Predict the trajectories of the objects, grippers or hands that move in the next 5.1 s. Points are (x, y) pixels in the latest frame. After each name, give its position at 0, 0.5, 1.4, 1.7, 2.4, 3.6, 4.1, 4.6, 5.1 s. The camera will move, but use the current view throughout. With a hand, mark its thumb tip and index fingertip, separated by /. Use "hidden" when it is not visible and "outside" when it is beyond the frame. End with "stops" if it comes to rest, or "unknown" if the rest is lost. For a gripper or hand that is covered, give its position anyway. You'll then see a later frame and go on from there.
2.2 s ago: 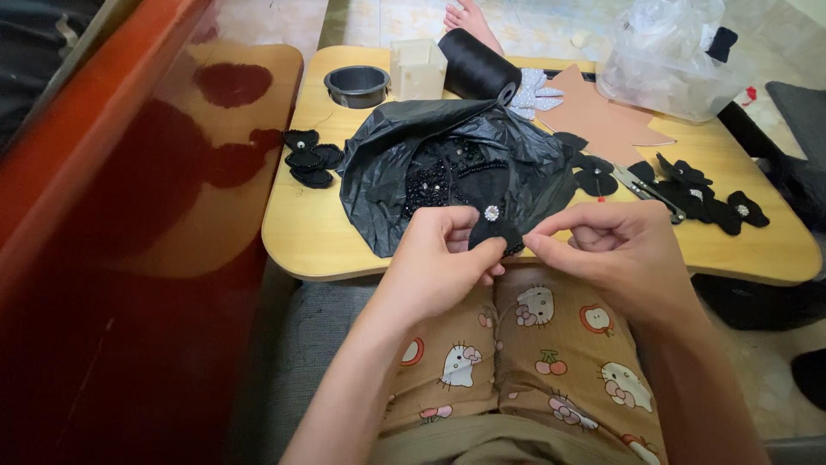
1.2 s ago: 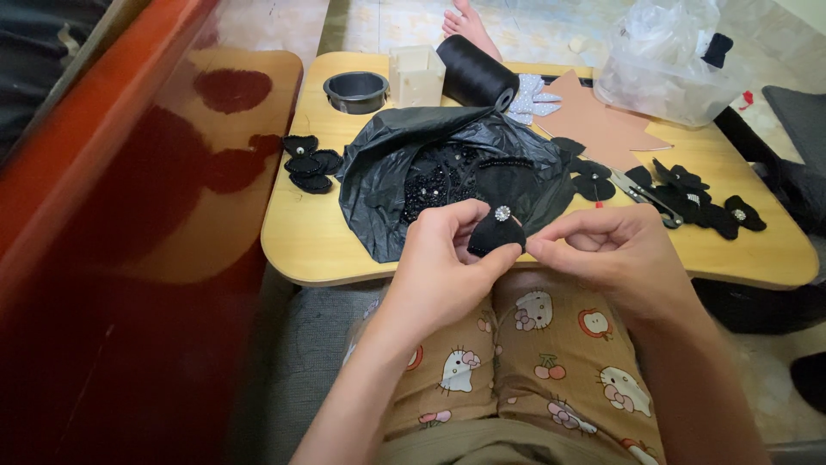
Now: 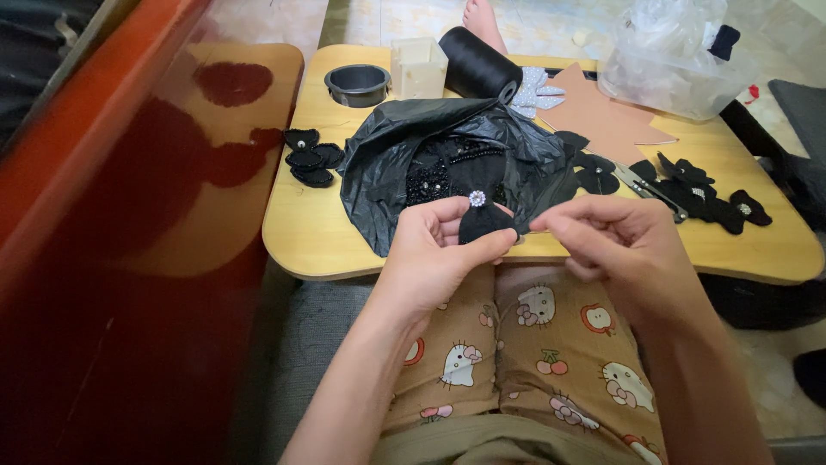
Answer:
black fabric bow with rhinestone center: (478, 200) (367, 170) (395, 197) (403, 200) (413, 211) (465, 232) (405, 208) (432, 245) (450, 324)
sewing needle with black thread: (528, 231) (506, 224) (461, 210) (458, 213) (459, 212) hidden hidden hidden hidden
left hand: (505, 246)/(506, 218) (389, 207)/(385, 190) (433, 211)/(424, 200) (441, 213)/(432, 196) (447, 216)/(433, 200) (499, 249)/(496, 224) (447, 229)/(442, 206) (448, 229)/(447, 225) (457, 312)/(471, 304)
right hand: (560, 228)/(541, 233) (586, 232)/(576, 228) (482, 213)/(469, 217) (469, 220)/(461, 230) (467, 219)/(462, 232) (504, 208)/(487, 210) (657, 167)/(654, 177) (665, 170)/(655, 181) (670, 170)/(659, 180)

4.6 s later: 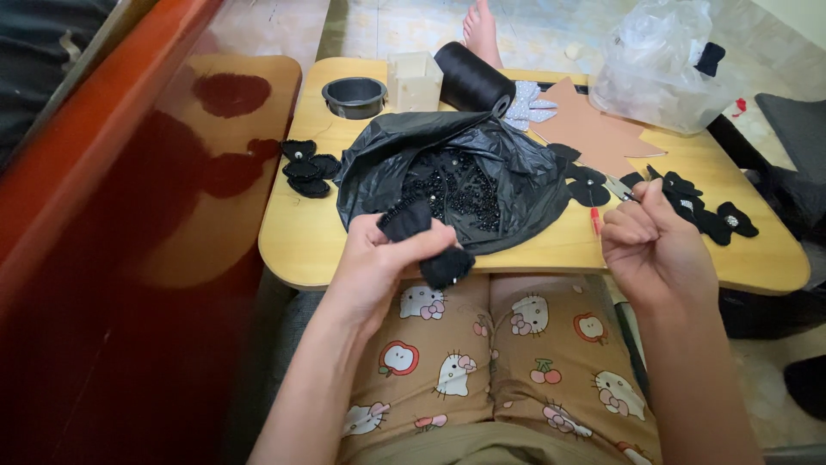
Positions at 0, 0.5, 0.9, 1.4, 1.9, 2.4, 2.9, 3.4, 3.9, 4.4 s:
black fabric bow with rhinestone center: (429, 254) (447, 332) (444, 305) (444, 270) (443, 269) (442, 270) (447, 272) stops
left hand: (444, 238)/(443, 234) (453, 320)/(467, 313) (464, 288)/(470, 280) (461, 248)/(464, 233) (466, 242)/(467, 232) (464, 242)/(467, 234) (467, 246)/(470, 237) (474, 242)/(476, 235) stops
right hand: (658, 179)/(647, 189) (662, 179)/(652, 189) (663, 178)/(649, 190) (534, 206)/(522, 208) (495, 233)/(492, 232) (493, 232)/(491, 235) (492, 234)/(491, 234) (489, 236)/(491, 238) (489, 235)/(493, 237) (485, 237)/(486, 226)

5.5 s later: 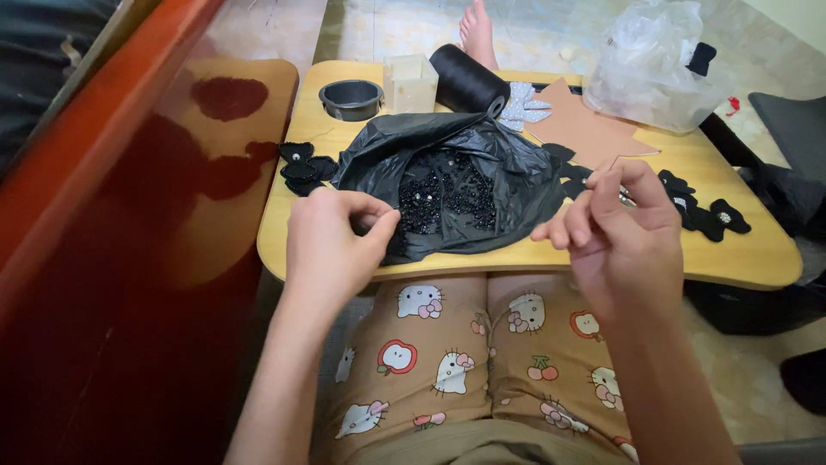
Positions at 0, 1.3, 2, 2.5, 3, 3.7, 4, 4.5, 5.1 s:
black fabric bow with rhinestone center: (359, 227) (428, 252) (435, 257) (411, 244) (413, 242) (433, 250) (445, 257) (452, 328) (428, 248)
sewing needle with black thread: hidden (456, 234) (459, 231) (463, 228) (466, 224) (468, 217) (474, 214) (482, 209) (492, 204)
left hand: (385, 218)/(380, 219) (436, 233)/(441, 232) (446, 232)/(450, 225) (451, 230)/(454, 224) (451, 228)/(456, 222) (458, 238)/(472, 231) (462, 255)/(470, 253) (465, 313)/(467, 313) (445, 218)/(441, 202)
right hand: (610, 177)/(598, 186) (472, 257)/(465, 259) (475, 246)/(464, 249) (476, 242)/(466, 243) (480, 238)/(467, 240) (484, 226)/(481, 237) (479, 234)/(476, 228) (615, 170)/(627, 165) (494, 214)/(466, 235)

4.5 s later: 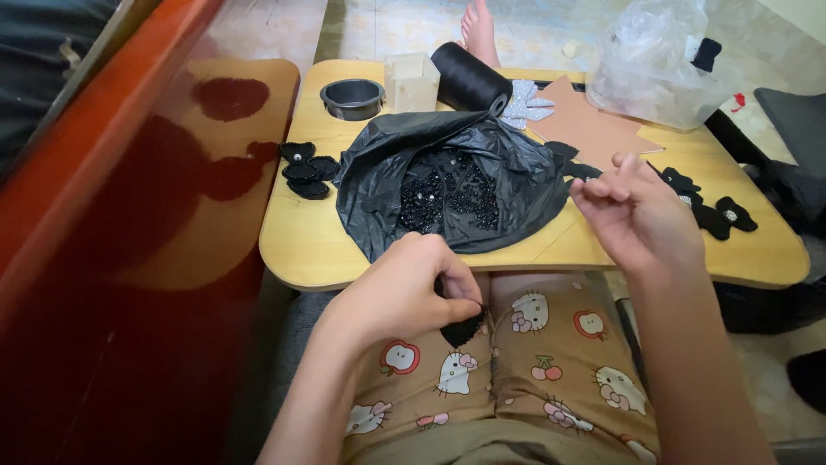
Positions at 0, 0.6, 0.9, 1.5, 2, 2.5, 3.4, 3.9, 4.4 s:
black fabric bow with rhinestone center: (452, 325) (427, 246) (433, 253) (436, 262) (434, 262) (434, 267) (436, 271) stops
sewing needle with black thread: (482, 206) (492, 201) (493, 217) (497, 220) (498, 219) stops
left hand: (465, 311)/(467, 311) (445, 216)/(440, 200) (451, 222)/(448, 210) (459, 233)/(455, 224) (458, 230)/(454, 221) (459, 233)/(453, 222) (462, 245)/(460, 232) (459, 243)/(461, 235) (461, 245)/(467, 233)
right hand: (615, 167)/(627, 162) (493, 211)/(466, 232) (479, 239)/(468, 243) (478, 242)/(472, 252) (478, 242)/(471, 251) (478, 245)/(471, 252) (481, 245)/(474, 254) (474, 254)/(470, 260) (479, 247)/(473, 257)

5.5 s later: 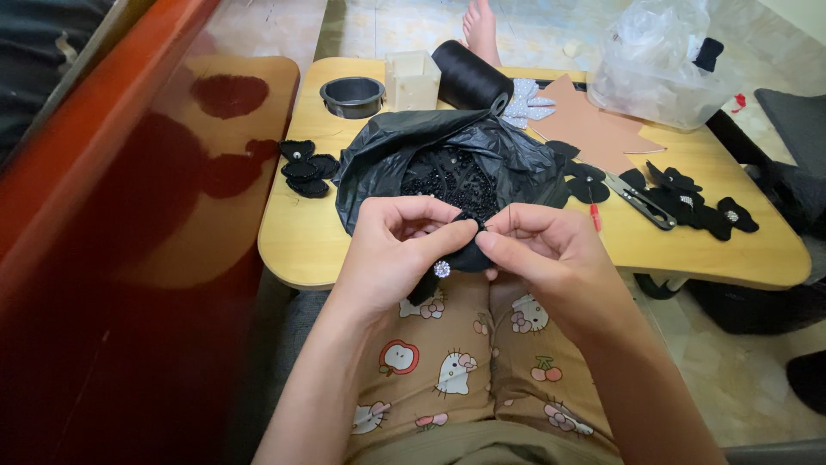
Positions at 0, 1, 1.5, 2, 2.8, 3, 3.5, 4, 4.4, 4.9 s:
black fabric bow with rhinestone center: (441, 269) (422, 285) (447, 371) (442, 293) (466, 256) (463, 257) (457, 259) (459, 264) (460, 264) (465, 268)
left hand: (469, 234)/(468, 226) (453, 252)/(455, 257) (477, 368)/(476, 364) (475, 258)/(468, 269) (462, 191)/(463, 208) (468, 211)/(461, 205) (463, 213)/(462, 203) (464, 216)/(461, 207) (462, 220)/(462, 208) (466, 226)/(470, 212)
right hand: (487, 242)/(478, 250) (611, 181)/(600, 179) (609, 189)/(597, 186) (611, 186)/(594, 178) (504, 222)/(486, 232) (500, 220)/(484, 232) (497, 226)/(479, 230) (497, 229)/(479, 232) stops

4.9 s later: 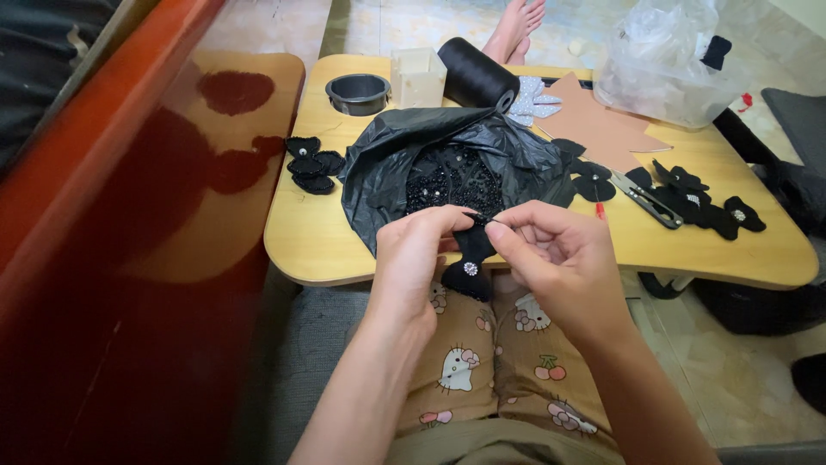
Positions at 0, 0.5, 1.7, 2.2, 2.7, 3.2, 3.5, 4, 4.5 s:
black fabric bow with rhinestone center: (470, 267) (475, 268) (485, 262) (499, 257) (494, 259) (485, 261) (472, 264) (480, 270) (485, 261)
left hand: (471, 225)/(475, 211) (470, 223)/(470, 219) (486, 221)/(478, 213) (427, 186)/(463, 207) (492, 215)/(485, 219) (484, 216)/(481, 212) (474, 219)/(476, 207) (471, 233)/(472, 215) (477, 222)/(473, 219)
right hand: (499, 234)/(485, 230) (497, 233)/(486, 224) (513, 221)/(498, 223) (522, 218)/(504, 221) (519, 219)/(502, 226) (513, 222)/(496, 227) (502, 229)/(491, 228) (496, 234)/(491, 229) (510, 223)/(502, 219)

